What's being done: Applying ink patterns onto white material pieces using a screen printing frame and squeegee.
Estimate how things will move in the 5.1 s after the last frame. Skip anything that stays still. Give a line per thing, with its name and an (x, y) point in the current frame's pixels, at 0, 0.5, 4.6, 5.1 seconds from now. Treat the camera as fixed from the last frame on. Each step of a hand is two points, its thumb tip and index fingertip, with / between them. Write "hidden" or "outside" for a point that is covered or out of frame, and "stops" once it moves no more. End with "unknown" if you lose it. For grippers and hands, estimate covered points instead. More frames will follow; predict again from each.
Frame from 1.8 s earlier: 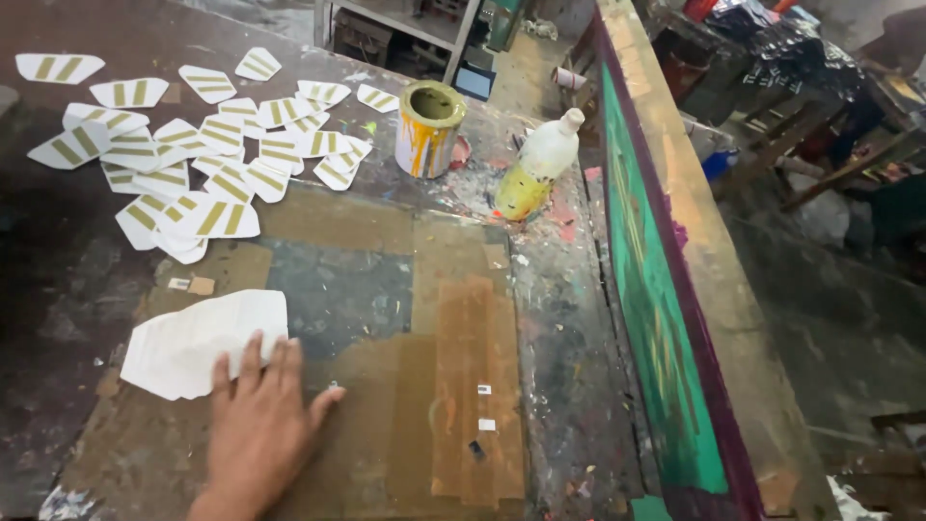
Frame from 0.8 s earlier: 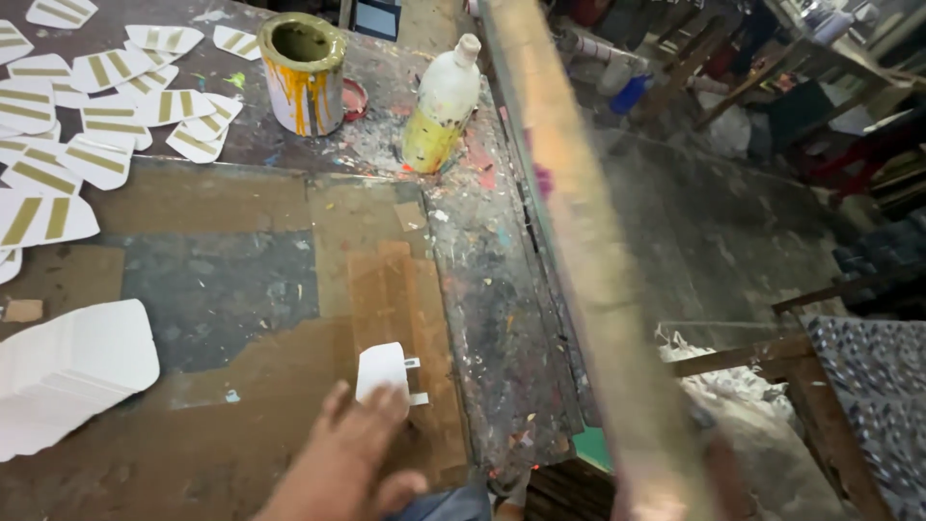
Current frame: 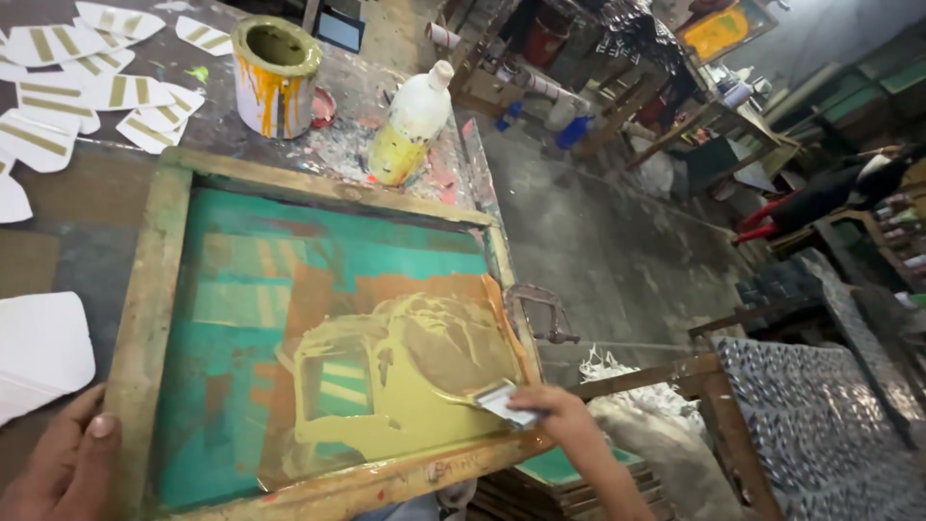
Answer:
wooden screen printing frame with green mesh: (326, 344) (333, 348) hidden (353, 313)
small flat squeegee: (506, 404) (443, 396) hidden (425, 414)
left hand: (106, 420)/(114, 394) (124, 419)/(113, 386) (386, 483)/(365, 396) (117, 420)/(132, 356)
right hand: (542, 428)/(513, 413) (455, 426)/(442, 399) unknown

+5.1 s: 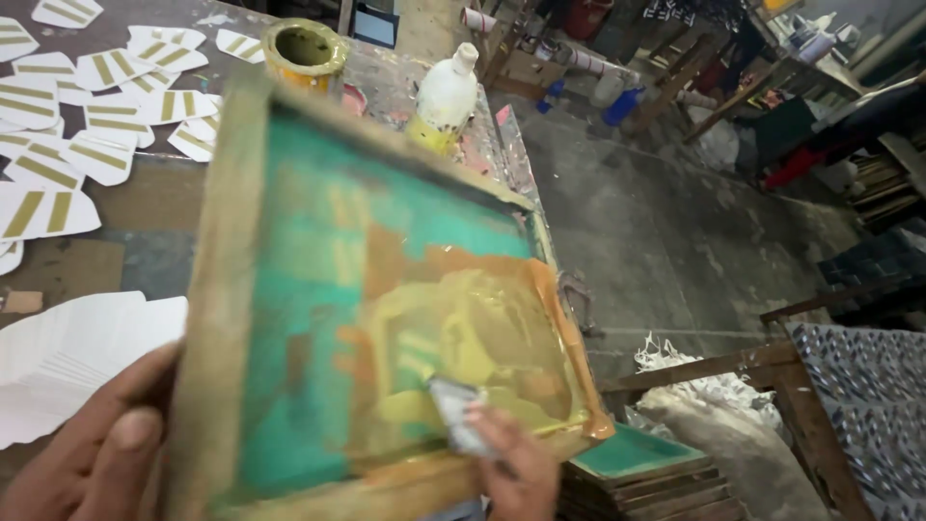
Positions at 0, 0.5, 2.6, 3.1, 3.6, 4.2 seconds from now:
wooden screen printing frame with green mesh: (383, 311) (375, 348) hidden hidden hidden (379, 349)
small flat squeegee: (460, 412) (362, 378) hidden hidden hidden (375, 387)
white material piece: (166, 321) (166, 321) (152, 345) (359, 367) (380, 379) (380, 379)
left hand: (163, 417)/(178, 356) (203, 446)/(156, 404) (242, 410)/(196, 364) (411, 444)/(388, 371) (379, 456)/(353, 371) (206, 440)/(155, 399)
right hand: (487, 453)/(481, 420) (395, 412)/(367, 388) unknown

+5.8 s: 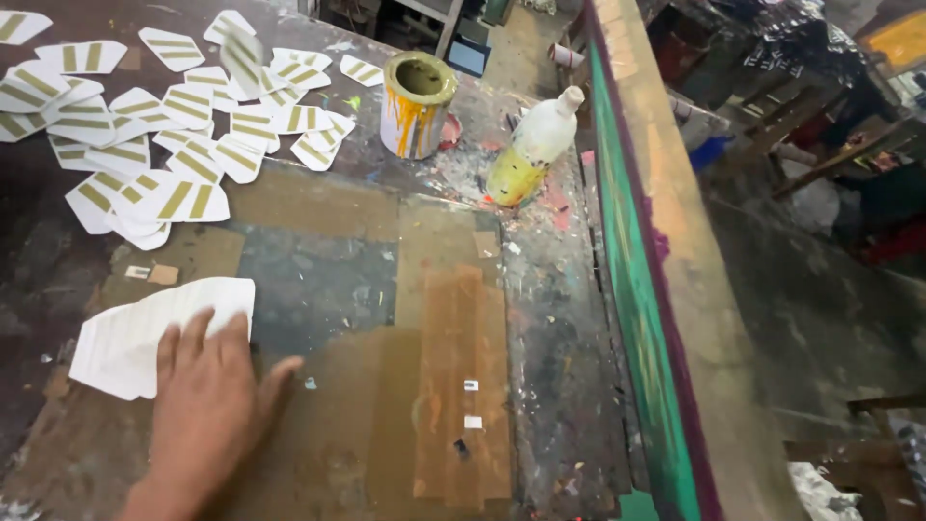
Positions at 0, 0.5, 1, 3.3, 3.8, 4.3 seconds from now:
wooden screen printing frame with green mesh: hidden hidden (610, 330) hidden hidden (631, 328)
white material piece: (226, 311) (421, 373) (221, 188) stops
white material piece: hidden hidden hidden (228, 312) (426, 380) (456, 388)
left hand: (290, 359)/(241, 322) (471, 452)/(450, 375) (471, 481)/(458, 392) (295, 374)/(247, 332) (480, 466)/(454, 386) (478, 514)/(465, 420)

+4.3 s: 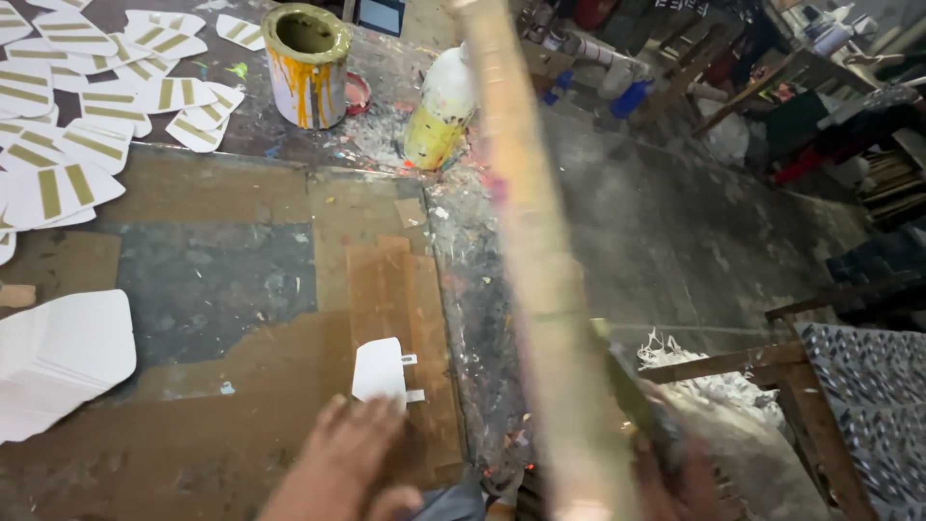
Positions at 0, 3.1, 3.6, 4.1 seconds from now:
white material piece: hidden (183, 322) (349, 369) (376, 376)
left hand: (415, 494)/(392, 404) (223, 366)/(222, 351) (404, 443)/(377, 369) (403, 493)/(381, 401)

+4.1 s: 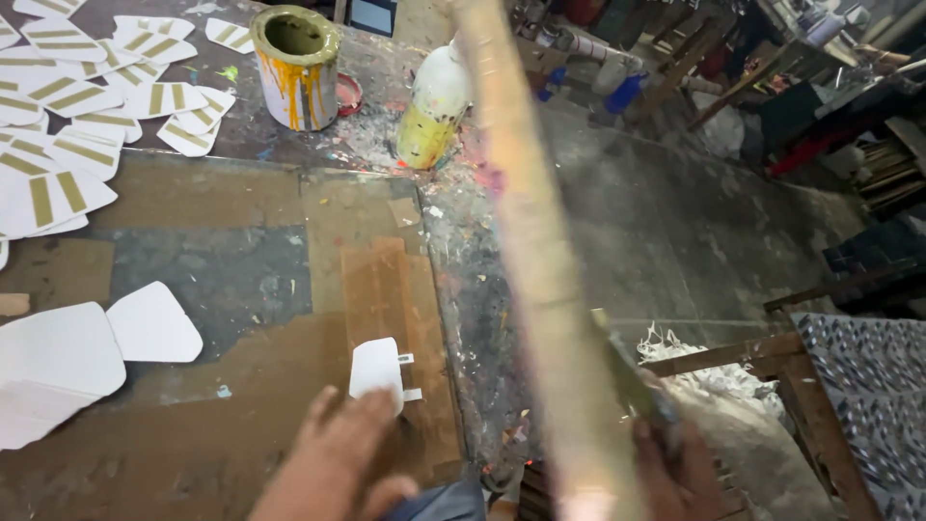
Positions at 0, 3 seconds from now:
white material piece: (153, 324) (382, 377)
left hand: (406, 489)/(381, 398) (399, 474)/(366, 384)

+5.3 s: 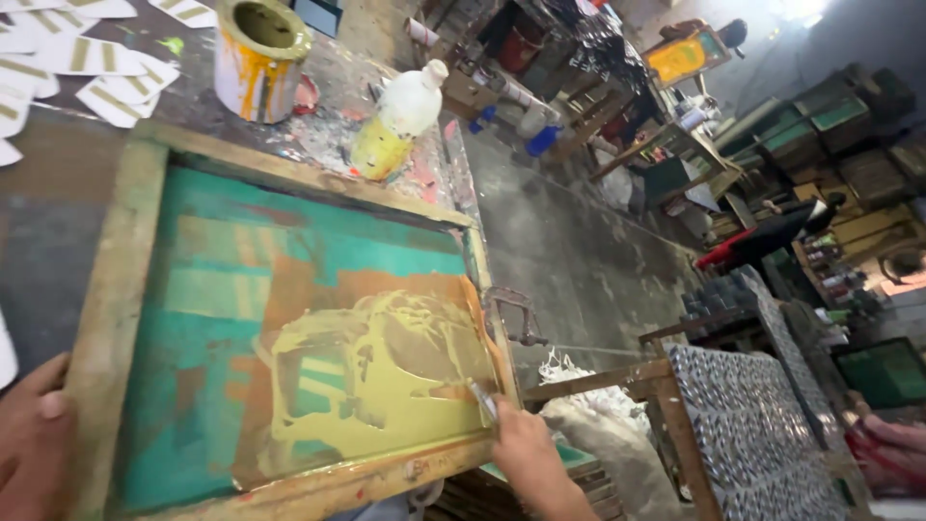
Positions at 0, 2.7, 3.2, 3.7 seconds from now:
wooden screen printing frame with green mesh: (297, 333) hidden hidden (497, 300)
small flat squeegee: (485, 402) hidden hidden (581, 424)
white material piece: hidden (14, 314) (311, 367) (346, 373)
left hand: (62, 393)/(114, 358) (136, 367)/(42, 317) (361, 443)/(338, 368) (367, 481)/(347, 391)

